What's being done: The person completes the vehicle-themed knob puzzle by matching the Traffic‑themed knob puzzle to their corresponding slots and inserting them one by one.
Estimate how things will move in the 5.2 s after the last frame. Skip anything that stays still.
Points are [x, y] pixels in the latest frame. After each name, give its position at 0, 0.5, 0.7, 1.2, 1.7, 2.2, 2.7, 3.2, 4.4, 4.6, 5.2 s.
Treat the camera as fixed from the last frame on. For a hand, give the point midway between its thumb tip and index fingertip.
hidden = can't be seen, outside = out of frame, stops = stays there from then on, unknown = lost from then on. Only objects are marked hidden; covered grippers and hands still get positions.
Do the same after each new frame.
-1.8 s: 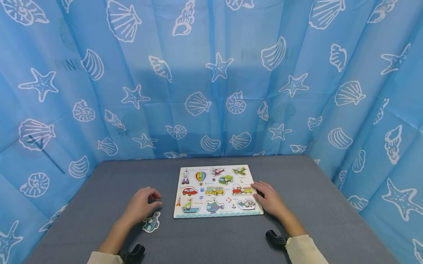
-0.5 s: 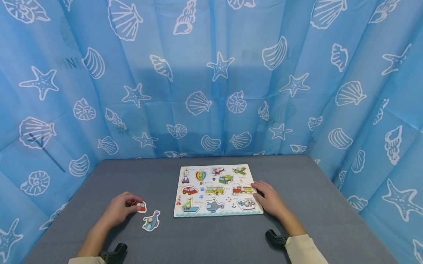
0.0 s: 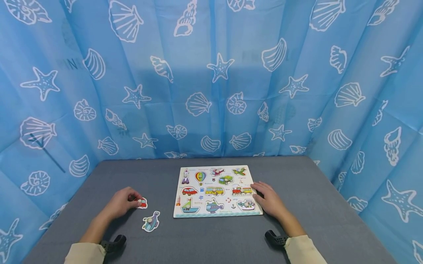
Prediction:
red car puzzle piece: [141, 203] [149, 193] [154, 191] [166, 189] [179, 188] [189, 190] stops
left hand: [145, 203] [152, 193] [157, 191] [168, 189] [183, 187] [192, 189] [193, 190] [194, 191] [179, 200] [174, 203] [163, 212]

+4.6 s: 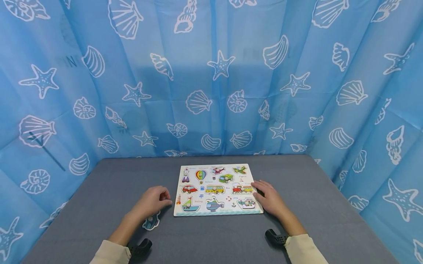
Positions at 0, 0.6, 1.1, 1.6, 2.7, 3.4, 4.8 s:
blue submarine puzzle piece: [151, 221] [151, 221] [151, 221] [151, 222] [156, 214] [163, 204] [201, 198]
left hand: [174, 202] [163, 211] [157, 217] [156, 221] [161, 211] [167, 204] [207, 195]

